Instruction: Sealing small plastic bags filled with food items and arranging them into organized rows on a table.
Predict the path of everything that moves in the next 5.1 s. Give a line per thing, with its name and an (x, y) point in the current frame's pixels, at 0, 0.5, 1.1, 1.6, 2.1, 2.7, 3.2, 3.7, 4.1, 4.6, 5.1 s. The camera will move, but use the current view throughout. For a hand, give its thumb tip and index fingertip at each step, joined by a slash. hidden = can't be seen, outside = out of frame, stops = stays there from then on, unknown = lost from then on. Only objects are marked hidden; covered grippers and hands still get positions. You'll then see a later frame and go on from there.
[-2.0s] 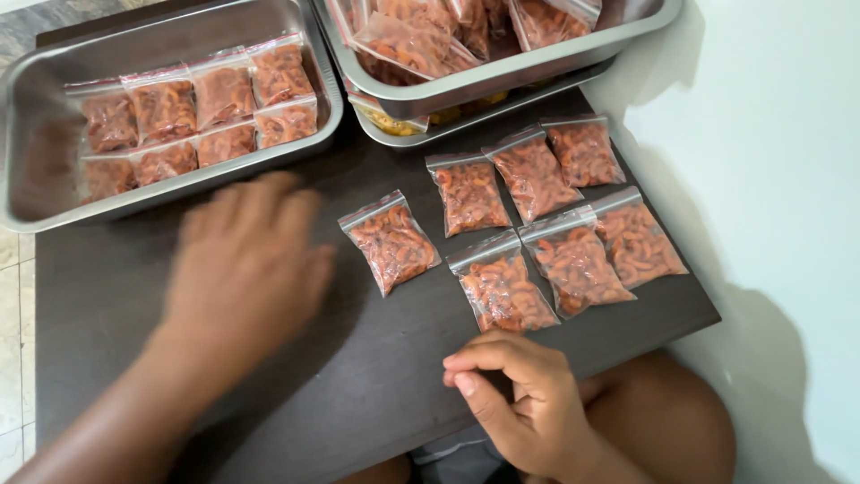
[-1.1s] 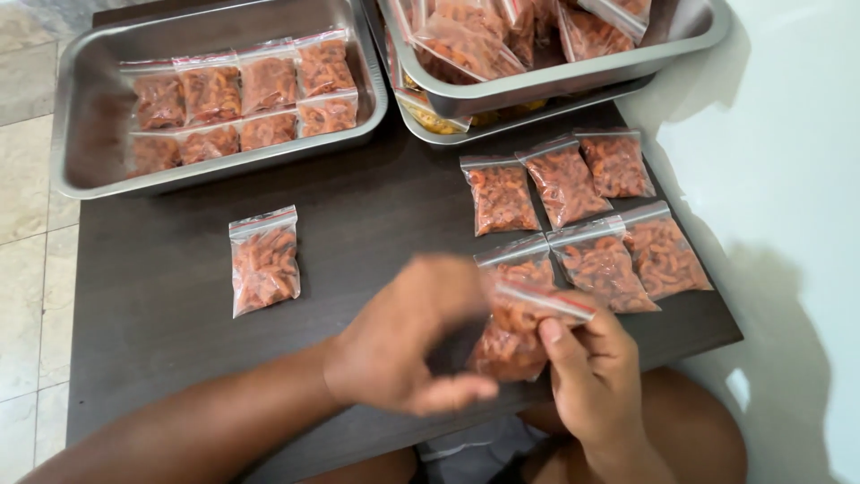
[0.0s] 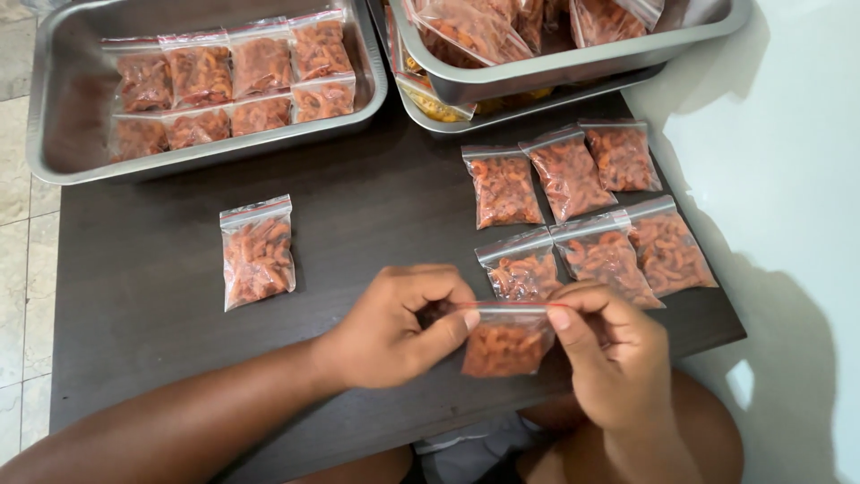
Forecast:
zip bag of orange snacks: (507, 342) (490, 347) (515, 329) (484, 346) (484, 349) (498, 331) (486, 358) (498, 349) (523, 306) (515, 313) (512, 337)
left hand: (476, 314)/(466, 327) (465, 327)/(447, 347) (474, 316)/(479, 303) (462, 313)/(444, 324) (447, 301)/(443, 325) (471, 317)/(477, 290) (482, 336)/(476, 321) (465, 300)/(453, 318) (475, 324)/(488, 261) (462, 292)/(469, 304) (469, 308)/(462, 325)
right hand: (557, 309)/(554, 316) (534, 359)/(549, 287) (559, 324)/(552, 318) (555, 329)/(551, 327) (548, 332)/(545, 341) (558, 327)/(556, 335) (531, 332)/(529, 333) (547, 326)/(541, 333) (574, 312)/(561, 314) (591, 336)/(573, 301) (578, 319)/(572, 317)

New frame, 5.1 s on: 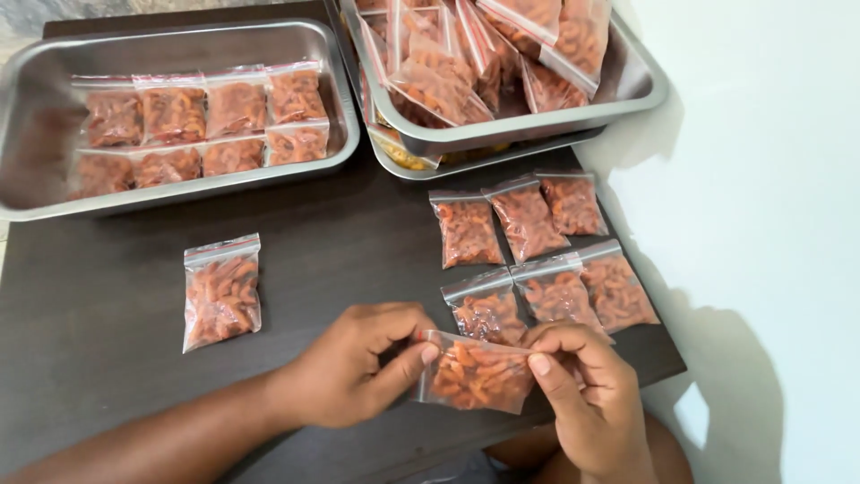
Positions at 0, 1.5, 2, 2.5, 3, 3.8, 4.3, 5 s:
zip bag of orange snacks: (477, 374) (470, 347) (432, 408) (478, 396) (439, 365) (280, 245) (283, 254) (283, 254)
zip bag of orange snacks: (486, 309) (486, 309) (486, 309) (486, 309) (486, 309) (453, 329) (469, 363) (436, 399)
left hand: (436, 346)/(429, 363) (426, 326)/(432, 329) (451, 381)/(434, 395) (445, 389)/(427, 397) (443, 360)/(454, 300) (359, 288)/(352, 289) (448, 380)/(452, 363) (448, 352)/(432, 361)
right hand: (538, 356)/(532, 353) (502, 366)/(518, 330) (460, 389)/(454, 364) (527, 367)/(521, 371) (505, 363)/(497, 357) (432, 387)/(462, 344) (500, 345)/(486, 328) (459, 344)/(455, 347)

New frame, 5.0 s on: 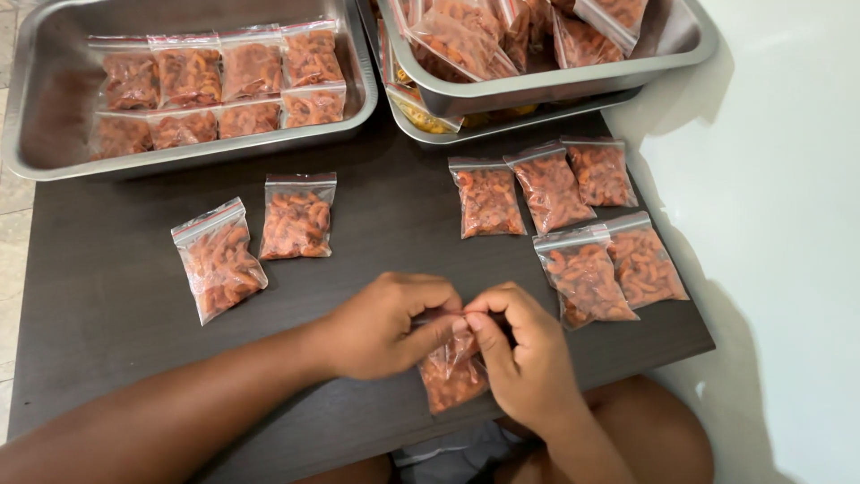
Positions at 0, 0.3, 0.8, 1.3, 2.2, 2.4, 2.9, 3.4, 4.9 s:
zip bag of orange snacks: (451, 363) (468, 326) (476, 345) (481, 327) (455, 306) (452, 322) (448, 323) (461, 325) (458, 288)
left hand: (463, 321)/(447, 330) (439, 291)/(424, 311) (461, 323)/(475, 256) (452, 305)/(441, 317) (441, 290)/(445, 279) (450, 296)/(443, 300) (433, 281)/(432, 289) (442, 310)/(458, 268) (413, 255)/(399, 284)
right hand: (475, 313)/(470, 317) (521, 292)/(519, 284) (494, 322)/(473, 328) (521, 300)/(508, 333) (514, 306)/(504, 295) (505, 309)/(498, 304) (515, 318)/(514, 316) (521, 309)/(511, 324) (488, 327)/(482, 276)

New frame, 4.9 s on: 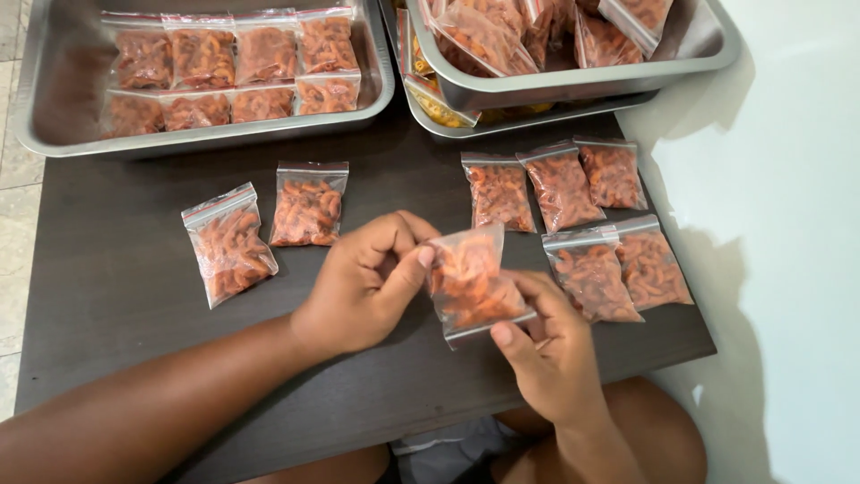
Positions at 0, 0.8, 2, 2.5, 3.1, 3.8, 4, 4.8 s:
zip bag of orange snacks: (474, 284) (465, 295) (484, 345) (440, 236) (345, 177) (342, 185) stops
zip bag of orange snacks: (499, 194) (499, 194) (499, 194) (499, 194) (499, 194) (477, 256) (474, 287) (457, 339)
left hand: (429, 248)/(413, 276) (434, 255)/(434, 269) (469, 348)/(501, 299) (409, 237)/(415, 236) (440, 266)/(412, 184) (455, 308)/(453, 221) (454, 307)/(473, 241) (465, 315)/(447, 324)
right hand: (498, 323)/(492, 272) (518, 306)/(523, 303) (539, 300)/(525, 332) (524, 303)/(538, 280) (504, 313)/(502, 300) (464, 284)/(492, 234) (467, 294)/(476, 272) (486, 305)/(475, 311)

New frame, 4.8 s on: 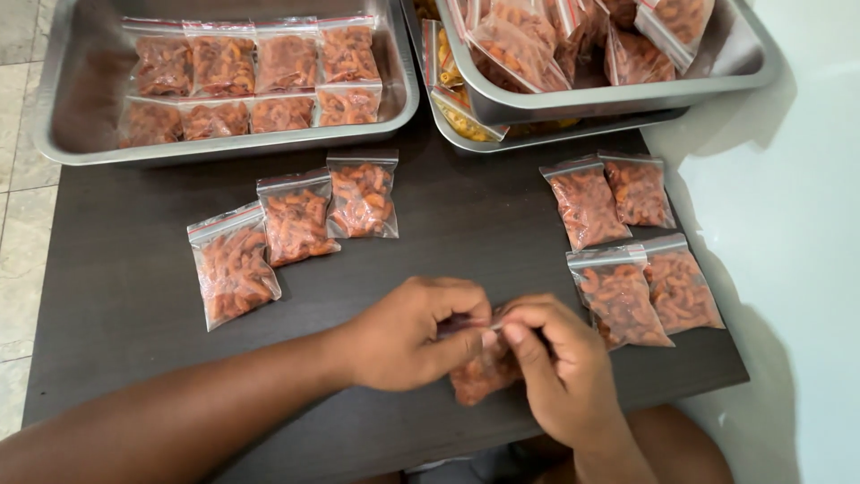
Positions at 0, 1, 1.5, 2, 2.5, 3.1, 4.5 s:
zip bag of orange snacks: (484, 362) (504, 319) (492, 282) (496, 319) (499, 332) (490, 304) (492, 321)
left hand: (489, 334)/(470, 343) (475, 303)/(466, 316) (455, 270)/(459, 285) (476, 306)/(466, 299) (466, 301)/(465, 321) (459, 297)/(460, 289) (457, 311)/(463, 296)
right hand: (511, 324)/(498, 330) (552, 301)/(548, 299) (519, 324)/(536, 264) (530, 322)/(531, 290) (557, 306)/(547, 306) (525, 321)/(524, 294) (541, 315)/(558, 305)

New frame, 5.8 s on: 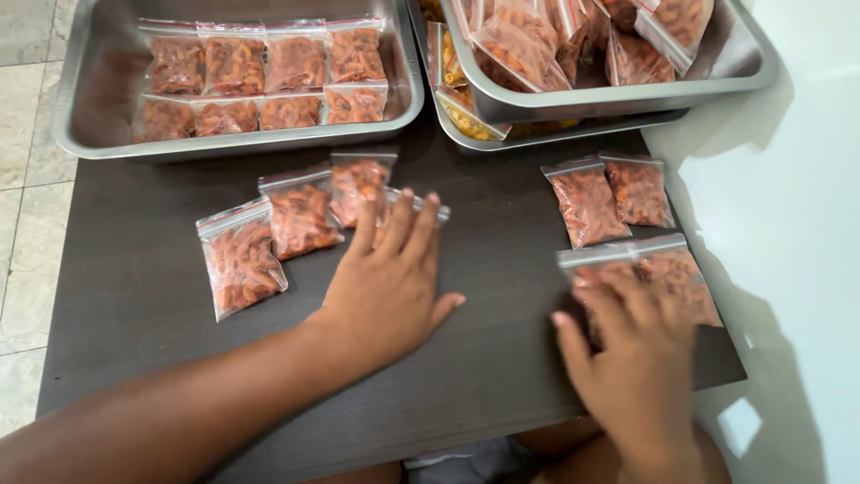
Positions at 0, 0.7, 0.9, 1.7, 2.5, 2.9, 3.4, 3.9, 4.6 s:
zip bag of orange snacks: (603, 278) (501, 358) (492, 376) (509, 327) (511, 317) (512, 307) (520, 325) (512, 331) (504, 323)
left hand: (466, 300)/(439, 219) (490, 329)/(482, 334) (490, 339)/(476, 346) (484, 304)/(460, 326) (478, 300)/(465, 309) (480, 311)/(471, 320) (486, 321)/(490, 307) (486, 308)/(478, 299) (468, 279)/(460, 297)
right hand: (562, 314)/(577, 288) (530, 330)/(513, 316) (514, 356)/(496, 338) (570, 324)/(551, 318) (580, 302)/(573, 300) (523, 343)/(599, 265) (535, 330)/(532, 320) (562, 319)/(569, 316) (568, 314)/(567, 310)

